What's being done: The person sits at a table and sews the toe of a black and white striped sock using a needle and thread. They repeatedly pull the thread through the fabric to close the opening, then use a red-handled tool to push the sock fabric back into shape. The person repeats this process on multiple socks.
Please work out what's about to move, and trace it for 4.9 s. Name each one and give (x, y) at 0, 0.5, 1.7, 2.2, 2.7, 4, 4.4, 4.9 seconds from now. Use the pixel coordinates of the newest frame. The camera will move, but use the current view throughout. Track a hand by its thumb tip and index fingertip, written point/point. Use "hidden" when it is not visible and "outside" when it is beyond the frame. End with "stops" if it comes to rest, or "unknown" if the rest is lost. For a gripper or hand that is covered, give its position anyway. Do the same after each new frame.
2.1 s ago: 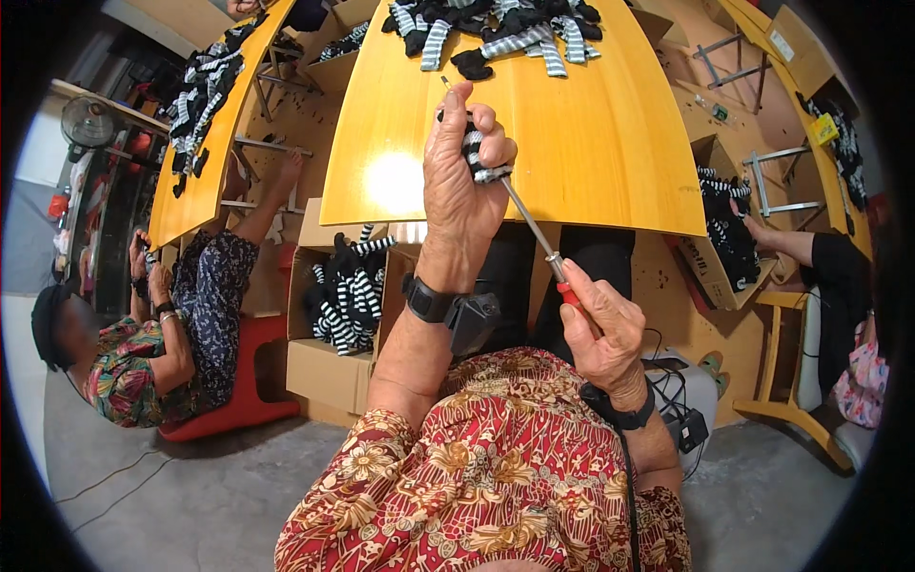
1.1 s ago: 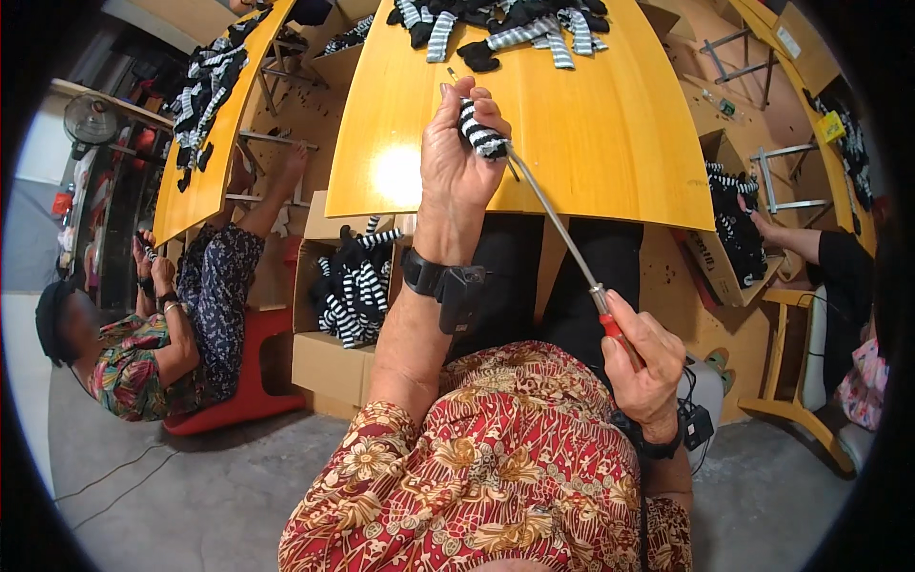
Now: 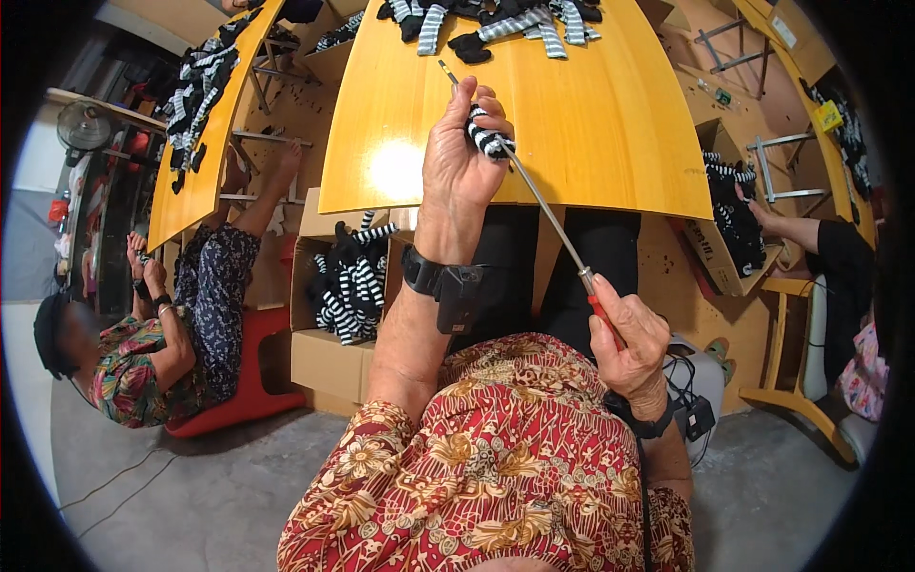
black and white striped sock: (486, 137) (488, 141) (497, 151) (511, 133) (527, 123) (524, 145) (495, 142) (504, 140)
red-handled screwdriver: (583, 272) (587, 278) (577, 272) (570, 252) (571, 230) (568, 235) (564, 254) (572, 252)
left hand: (452, 86)/(471, 81) (456, 95)/(476, 92) (461, 113)/(496, 100) (464, 102)/(506, 80) (515, 115)/(560, 113) (481, 104)/(514, 81) (418, 85)/(447, 72) (431, 82)/(462, 67)
right hand: (601, 318)/(602, 276) (603, 324)/(604, 284) (598, 316)/(597, 275) (585, 298)/(588, 255) (580, 259)/(582, 214) (578, 263)/(580, 221) (585, 306)/(587, 264) (587, 299)/(592, 260)

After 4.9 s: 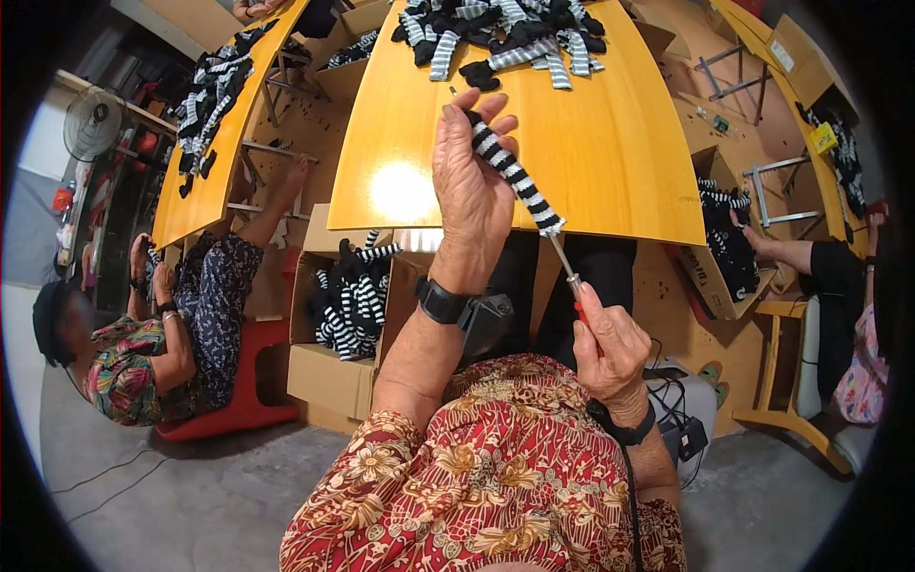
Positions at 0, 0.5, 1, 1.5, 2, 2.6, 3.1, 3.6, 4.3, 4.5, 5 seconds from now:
black and white striped sock: (510, 169) (505, 192) (519, 184) (509, 167) (517, 184) (523, 174) (550, 191) (524, 188) (561, 180) (539, 186) (548, 183)
red-handled screwdriver: (570, 276) (571, 284) (559, 259) (562, 257) (584, 267) (578, 273) (582, 283) (572, 285) (590, 270) (576, 284) (593, 269)
left hand: (446, 111)/(474, 98) (455, 118)/(489, 104) (501, 123)/(505, 111) (467, 111)/(483, 101) (525, 126)/(538, 89) (477, 116)/(506, 96) (538, 142)/(570, 133) (479, 121)/(499, 113) (531, 146)/(529, 140) (511, 135)/(512, 136) (496, 150)/(495, 129)
right hand: (583, 321)/(589, 284) (594, 329)/(589, 289) (575, 299)/(574, 257) (578, 300)/(579, 259) (603, 310)/(599, 268) (585, 295)/(587, 256) (580, 293)/(587, 259) (582, 304)/(584, 269) (589, 278)/(595, 245) (580, 299)/(585, 260) (594, 285)/(602, 245)

